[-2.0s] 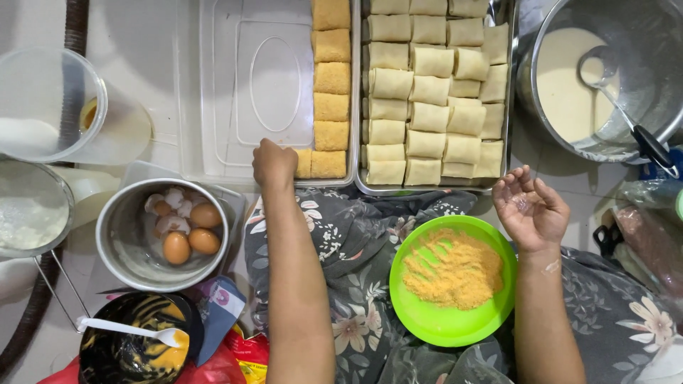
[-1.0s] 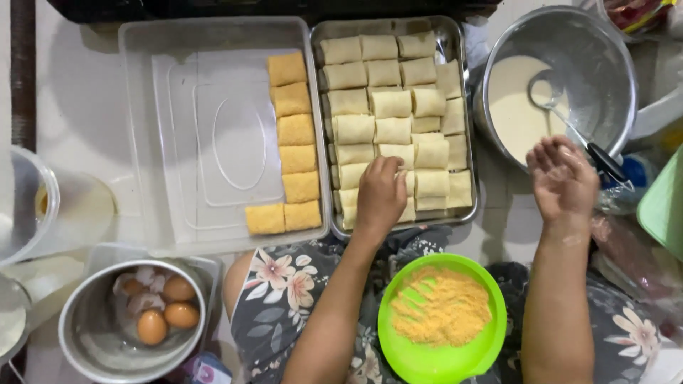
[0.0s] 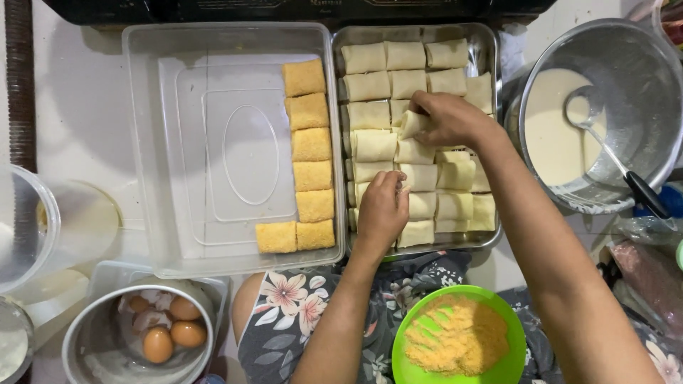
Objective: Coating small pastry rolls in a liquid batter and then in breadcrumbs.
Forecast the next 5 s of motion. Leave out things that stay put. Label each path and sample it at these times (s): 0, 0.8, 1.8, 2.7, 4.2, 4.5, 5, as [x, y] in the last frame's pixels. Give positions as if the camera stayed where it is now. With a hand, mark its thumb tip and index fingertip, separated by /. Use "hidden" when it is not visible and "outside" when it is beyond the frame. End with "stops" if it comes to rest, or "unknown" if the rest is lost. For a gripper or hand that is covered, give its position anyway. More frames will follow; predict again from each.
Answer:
small pastry roll: [413, 124] [530, 120] [522, 157] [526, 154] [536, 156] [521, 163] [557, 117]
left hand: [408, 192]/[404, 181] [405, 198]/[402, 188] [402, 200]/[399, 190] [401, 202]/[399, 192] [407, 206]/[403, 197] stops
right hand: [421, 142]/[417, 113] [543, 112]/[526, 107] [550, 155]/[558, 152] [561, 153]/[552, 133] [540, 150]/[537, 150] [525, 165]/[530, 161] [559, 118]/[568, 103]

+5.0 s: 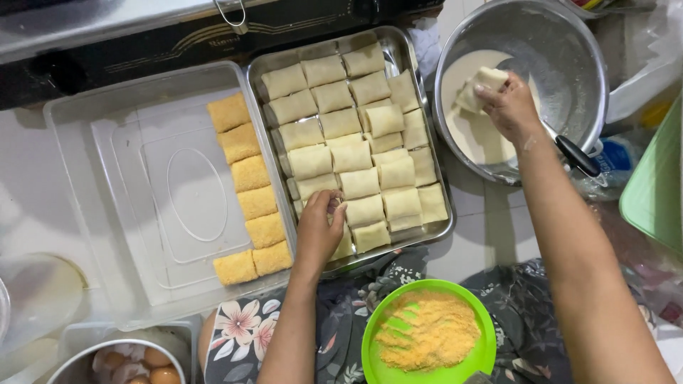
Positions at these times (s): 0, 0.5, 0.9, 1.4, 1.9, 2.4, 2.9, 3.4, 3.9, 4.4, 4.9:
small pastry roll: [482, 90] [483, 107] [472, 143] [475, 134] [476, 147] [475, 146] [476, 147] [480, 150] stops
right hand: [482, 91]/[488, 75] [485, 98]/[488, 93] [464, 151]/[465, 143] [474, 145]/[468, 128] [476, 159]/[468, 144] [480, 160]/[472, 147] [483, 160]/[478, 145] stops

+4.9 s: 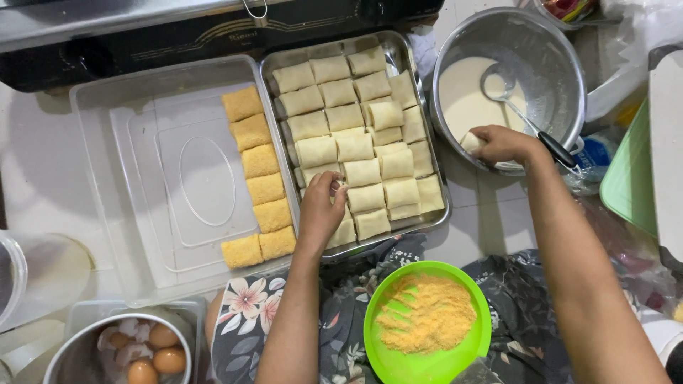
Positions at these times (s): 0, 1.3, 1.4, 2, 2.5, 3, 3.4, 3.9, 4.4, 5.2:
small pastry roll: [472, 143] [469, 138] [468, 141] [501, 130] [484, 269] [436, 339] [432, 306] stops
left hand: [347, 188]/[341, 179] [346, 189]/[341, 179] [345, 189]/[340, 179] [339, 190]/[333, 181] [334, 215]/[334, 206] [372, 300]/[372, 285] [392, 316]/[389, 299] [402, 343]/[400, 315] [402, 328]/[387, 284] [406, 312]/[405, 291]
right hand: [478, 155]/[470, 143] [472, 155]/[464, 142] [476, 155]/[467, 143] [500, 120]/[495, 120] [472, 266]/[459, 241] [442, 335]/[428, 309] [450, 289]/[442, 275] [513, 104]/[536, 107] [496, 156]/[502, 139] [525, 195]/[516, 180]

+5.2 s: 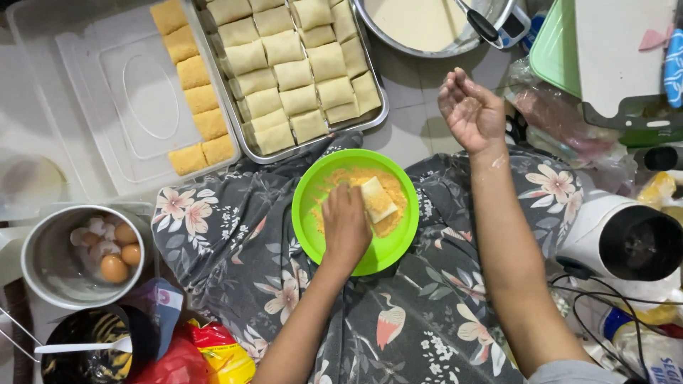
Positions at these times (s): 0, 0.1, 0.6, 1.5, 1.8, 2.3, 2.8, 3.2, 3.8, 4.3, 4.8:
small pastry roll: [377, 199] [377, 199] [377, 199] [377, 199] [377, 199] [384, 184] [369, 193] [333, 174] [371, 191] stops
green plastic bowl of breadcrumbs: [355, 212] [355, 212] [355, 212] [355, 212] [361, 212] [355, 190] [371, 212] [357, 201] [365, 212] stops
left hand: [359, 212]/[357, 192] [363, 231]/[346, 195] [363, 197]/[366, 178] [324, 186]/[304, 185] [320, 179]/[305, 187] [298, 183]/[293, 188] [315, 204]/[306, 202] [301, 199]/[293, 195] [329, 179]/[319, 169] [379, 218]/[344, 186] [366, 199]/[366, 182]
right hand: [469, 86]/[461, 72] [469, 89]/[462, 77] [463, 93]/[455, 80] [461, 93]/[455, 82] [459, 94]/[452, 85] [467, 93]/[462, 82] [474, 39]/[460, 20] [472, 69]/[459, 55] [472, 100]/[458, 88] [475, 98]/[463, 88] [475, 95]/[466, 86]

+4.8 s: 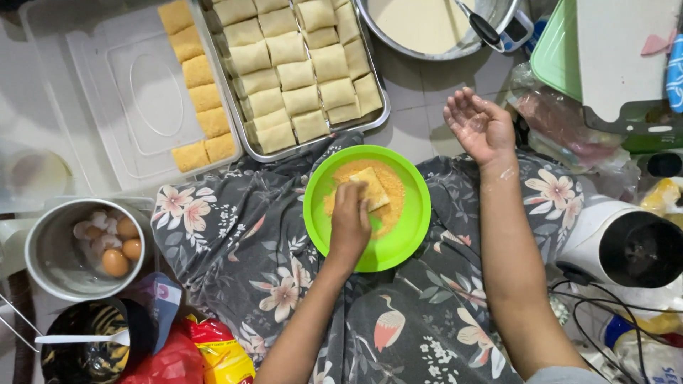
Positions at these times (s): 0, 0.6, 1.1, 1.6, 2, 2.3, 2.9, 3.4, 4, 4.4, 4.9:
small pastry roll: [370, 189] [369, 190] [367, 192] [367, 202] [367, 190] [364, 190] [364, 190] [364, 190] [364, 190] [329, 136] [323, 141]
green plastic bowl of breadcrumbs: [367, 209] [367, 209] [367, 209] [367, 209] [367, 209] [367, 209] [367, 209] [367, 209] [367, 210] [347, 149] [338, 150]
left hand: [367, 201]/[368, 184] [365, 192]/[359, 174] [364, 198]/[358, 174] [364, 222]/[359, 199] [374, 213]/[352, 176] [363, 234]/[333, 197] [360, 208]/[364, 203] [379, 215]/[377, 212] [321, 180]/[313, 182] [287, 149]/[278, 148] [287, 154]/[277, 152]
right hand: [477, 97]/[469, 89] [480, 98]/[472, 90] [478, 98]/[470, 90] [476, 99]/[470, 90] [478, 100]/[471, 91] [475, 100]/[470, 92] [473, 101]/[468, 94] [472, 101]/[467, 94] [470, 102]/[466, 95] [467, 106]/[463, 99] [463, 109]/[458, 102]

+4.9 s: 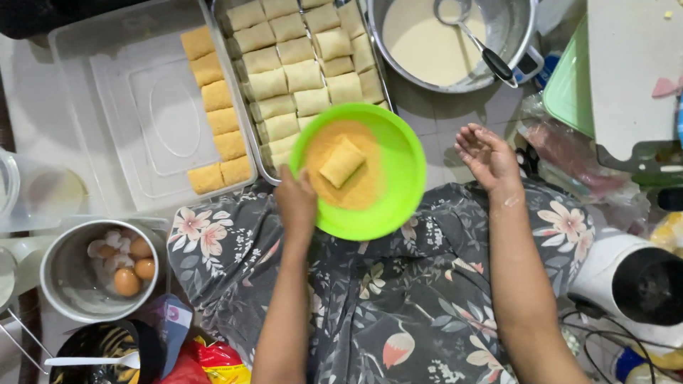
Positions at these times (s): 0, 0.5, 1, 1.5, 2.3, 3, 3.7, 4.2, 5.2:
small pastry roll: [341, 162] [352, 171] [367, 178] [374, 197] [387, 220] [385, 219] [383, 219] [379, 228] [386, 229]
green plastic bowl of breadcrumbs: [356, 172] [353, 172] [375, 185] [380, 208] [384, 223] stops
left hand: [306, 173]/[296, 171] [302, 176]/[290, 171] [318, 182]/[313, 181] [329, 191]/[323, 185] [350, 221]/[358, 202] [363, 231]/[369, 216] [396, 224]/[362, 193] [398, 199]/[396, 198] [394, 240]/[378, 220]
right hand: [479, 134]/[474, 127] [482, 132]/[476, 125] [486, 77]/[472, 64] [501, 113]/[488, 100] [490, 127]/[482, 117] stops

